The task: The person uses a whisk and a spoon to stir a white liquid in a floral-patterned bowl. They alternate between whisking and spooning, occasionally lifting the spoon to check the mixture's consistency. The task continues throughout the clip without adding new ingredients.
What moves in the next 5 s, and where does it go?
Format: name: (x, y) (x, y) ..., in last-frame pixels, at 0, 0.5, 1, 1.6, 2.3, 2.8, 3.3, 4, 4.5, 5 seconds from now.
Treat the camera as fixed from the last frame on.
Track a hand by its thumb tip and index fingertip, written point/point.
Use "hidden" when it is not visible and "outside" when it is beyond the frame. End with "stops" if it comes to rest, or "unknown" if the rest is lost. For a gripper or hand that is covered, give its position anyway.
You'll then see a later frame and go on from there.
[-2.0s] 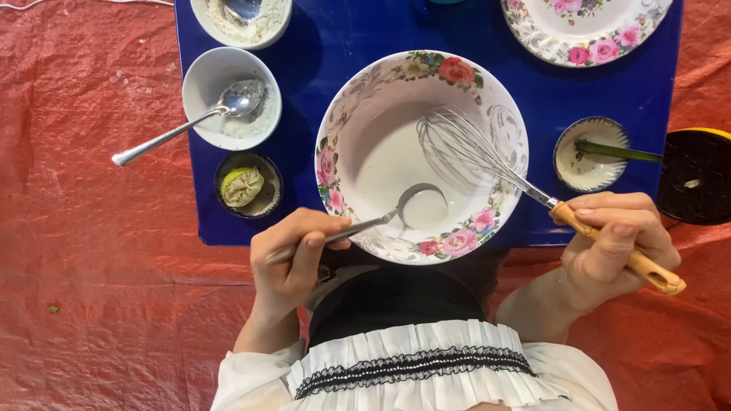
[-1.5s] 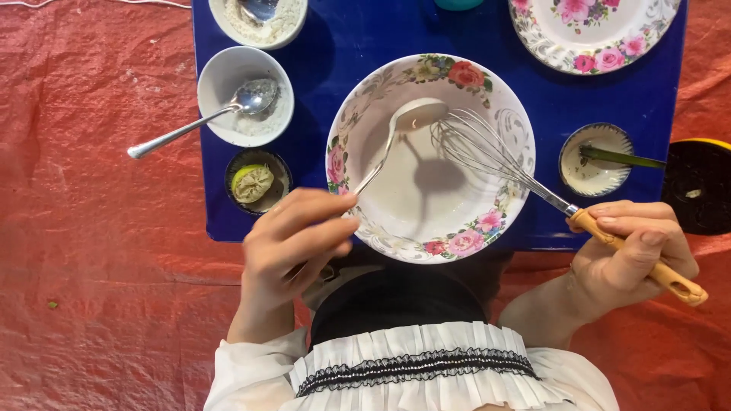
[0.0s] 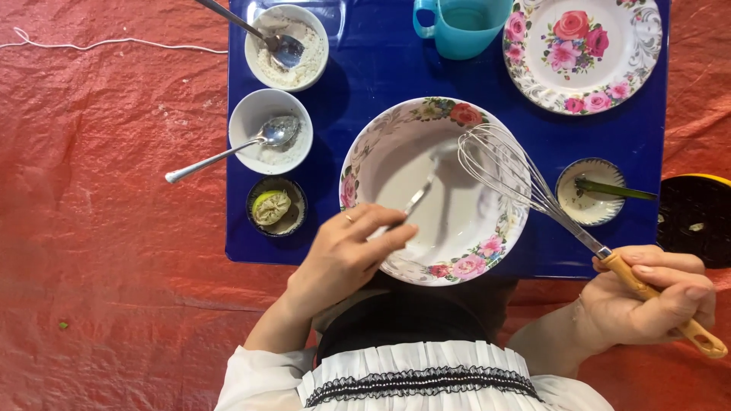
wire whisk with wooden handle: (584, 236) (553, 228) (560, 248) (511, 266) (510, 211) (548, 237) (506, 265) (550, 239) (523, 219) (546, 247)
metal stirring spoon: (411, 205) (373, 261) (353, 233) (425, 219) (382, 260) (347, 232) (407, 202) (352, 219) (395, 254) (361, 200)
left hand: (396, 234)/(412, 228) (362, 289)/(365, 273) (347, 260)/(351, 244) (424, 250)/(425, 241) (376, 298)/(376, 280) (348, 260)/(347, 245) (409, 238)/(407, 224) (354, 244)/(351, 236) (389, 288)/(389, 274) (361, 229)/(359, 214)
right hand: (699, 287)/(642, 283) (645, 253)/(601, 258) (651, 275)/(611, 276) (581, 278)/(547, 284) (575, 229)/(555, 235) (627, 258)/(598, 259) (572, 282)/(545, 278) (633, 261)/(600, 260) (582, 237)/(565, 239) (617, 274)/(596, 272)

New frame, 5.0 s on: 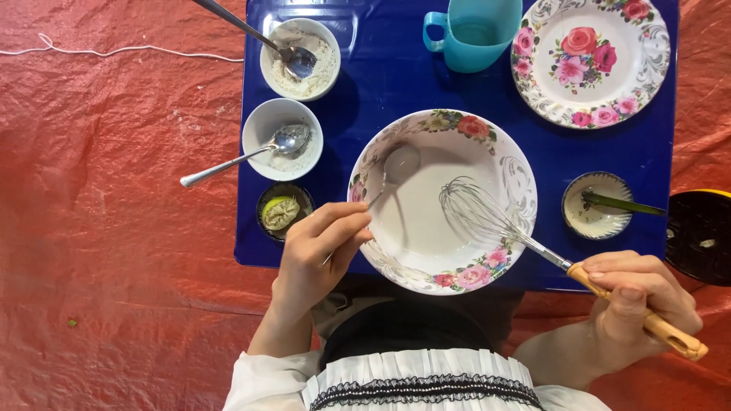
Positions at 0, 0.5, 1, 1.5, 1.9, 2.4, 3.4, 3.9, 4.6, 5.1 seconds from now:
wire whisk with wooden handle: (554, 257) (578, 273) (576, 268) (572, 261) (570, 256) (562, 273) (605, 276) (552, 237) (550, 276) (573, 268)
metal stirring spoon: (370, 205) (418, 207) (393, 201) (351, 247) (354, 254) (362, 203) (383, 253) (377, 269) (414, 228) (371, 227)
left hand: (370, 233)/(368, 218) (404, 235)/(414, 221) (390, 232)/(395, 222) (338, 274)/(341, 262) (336, 274)/(341, 264) (352, 220)/(354, 211) (361, 277)/(373, 260) (360, 309)/(369, 290) (409, 259)/(414, 244) (374, 260)/(372, 244)
right hand: (626, 285)/(604, 283) (678, 306)/(634, 298) (673, 296)/(632, 291) (668, 288)/(626, 285) (663, 282)/(621, 280) (641, 295)/(609, 290) outside/(679, 309) (631, 252)/(597, 257) (624, 299)/(593, 292) (667, 296)/(625, 291)

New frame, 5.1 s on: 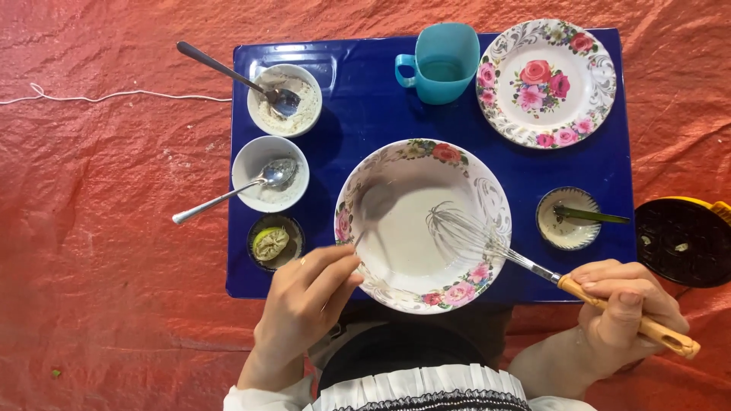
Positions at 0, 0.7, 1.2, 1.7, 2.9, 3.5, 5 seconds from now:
wire whisk with wooden handle: (546, 273) (574, 276) (545, 262) (583, 277) (528, 238) (547, 277) (520, 239)
metal stirring spoon: (354, 244) (385, 232) (360, 223) (380, 255) (377, 242) (344, 253) (351, 273)
left hand: (358, 275)/(356, 261) (377, 263)/(378, 249) (350, 252)/(355, 242) (364, 280)/(370, 268) (367, 277)/(368, 263) (338, 281)/(340, 272) (333, 289)/(339, 289)
right hand: (629, 292)/(595, 291) (688, 310)/(632, 309) (625, 276)/(590, 284) (701, 312)/(642, 311) (595, 246)/(565, 257) (620, 296)/(587, 297) (585, 244)/(559, 255)

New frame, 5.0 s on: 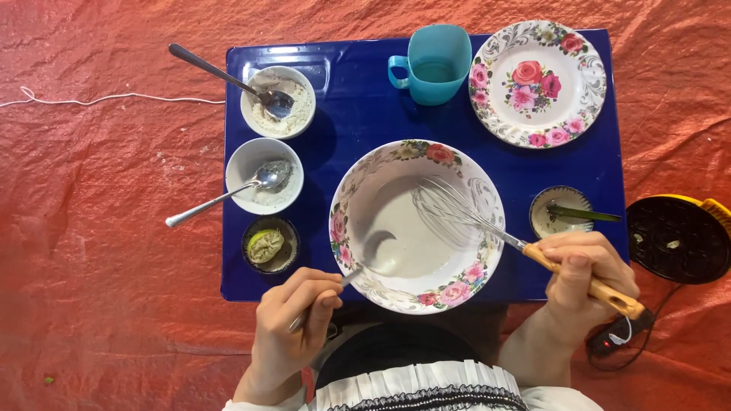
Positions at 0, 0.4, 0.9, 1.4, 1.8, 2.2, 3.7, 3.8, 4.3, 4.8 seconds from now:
wire whisk with wooden handle: (514, 242) (485, 237) (518, 247) (505, 285) (485, 286) (508, 278) (570, 262) (575, 264) (532, 247) (503, 284)
metal stirring spoon: (346, 279) (408, 271) (367, 282) (364, 228) (410, 251) (366, 224) (378, 221) (393, 233) (331, 275) (346, 251)
left hand: (329, 295)/(334, 295) (400, 308)/(399, 294) (356, 311)/(357, 297) (361, 253)/(360, 240) (409, 286)/(404, 272) (369, 257)/(364, 243) (372, 241)/(377, 236) (381, 250)/(387, 248) (287, 306)/(304, 293) (319, 327)/(321, 294)
right hand: (578, 247)/(552, 258) (532, 240)/(519, 254) (571, 250)/(557, 259) (561, 299)/(539, 297) (534, 298)/(515, 299) (564, 292)/(540, 288) (668, 293)/(643, 295) (683, 297)/(650, 297) (611, 267)/(599, 273) (564, 293)/(554, 298)

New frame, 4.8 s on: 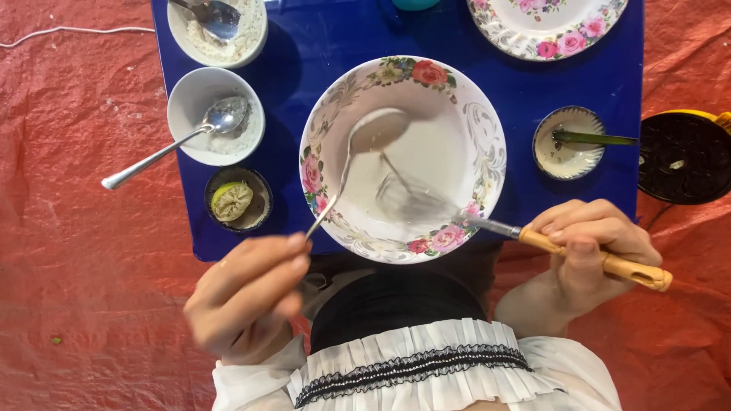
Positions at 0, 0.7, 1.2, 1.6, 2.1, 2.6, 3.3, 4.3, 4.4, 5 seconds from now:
wire whisk with wooden handle: (509, 231) (587, 239) (602, 218) (598, 216) (599, 218) (591, 214) stops
metal stirring spoon: (324, 211) (385, 185) (329, 210) (335, 195) (396, 195) (380, 232) (315, 212) (329, 228) (338, 247) (340, 197)
left hand: (300, 303)/(299, 264) (369, 212)/(381, 199) (302, 275)/(311, 249) (313, 254)/(321, 231) (385, 247)/(389, 230) (368, 287)/(365, 270) (304, 284)/(301, 253) (349, 282)/(330, 263) (353, 299)/(337, 278) (347, 248)/(337, 232)
right hand: (582, 239)/(566, 242) (730, 274)/(671, 264) outside/(684, 252) outside/(678, 254) (730, 250)/(678, 253) (722, 244)/(671, 252) (718, 246)/(667, 251) (710, 238)/(656, 245) (709, 238)/(655, 245) (713, 245)/(661, 250)

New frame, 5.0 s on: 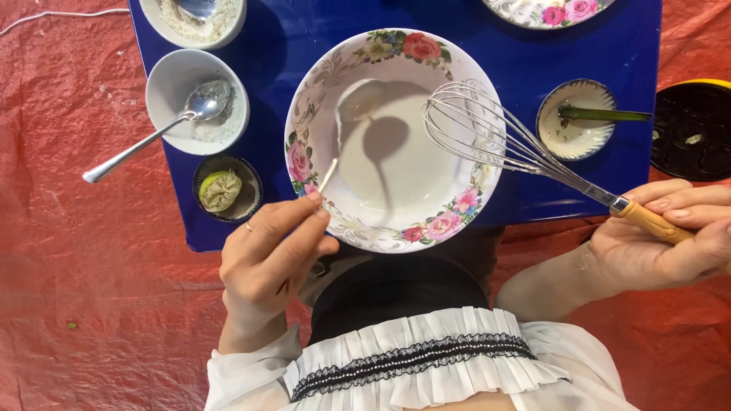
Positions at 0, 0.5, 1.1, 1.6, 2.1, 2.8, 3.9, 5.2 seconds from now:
wire whisk with wooden handle: (594, 192) (581, 187) (530, 173) (548, 217) (593, 197) (559, 181) (569, 181) (579, 185)
metal stirring spoon: (326, 182) (321, 205) (299, 198) (361, 161) (304, 227) (332, 149) (304, 228) (290, 240)
left hand: (335, 235)/(324, 218) (295, 230)/(306, 226) (291, 248)/(293, 223) (349, 187)/(358, 178) (252, 268)/(271, 250) (332, 196)/(330, 184) (257, 352)/(269, 303) (213, 339)/(236, 290)
right hand: outside/(676, 229) (726, 212)/(668, 215) (630, 171)/(597, 194) (643, 217)/(631, 222) outside/(679, 226) (685, 207)/(636, 213) (705, 211)/(647, 211) (718, 217)/(663, 222)

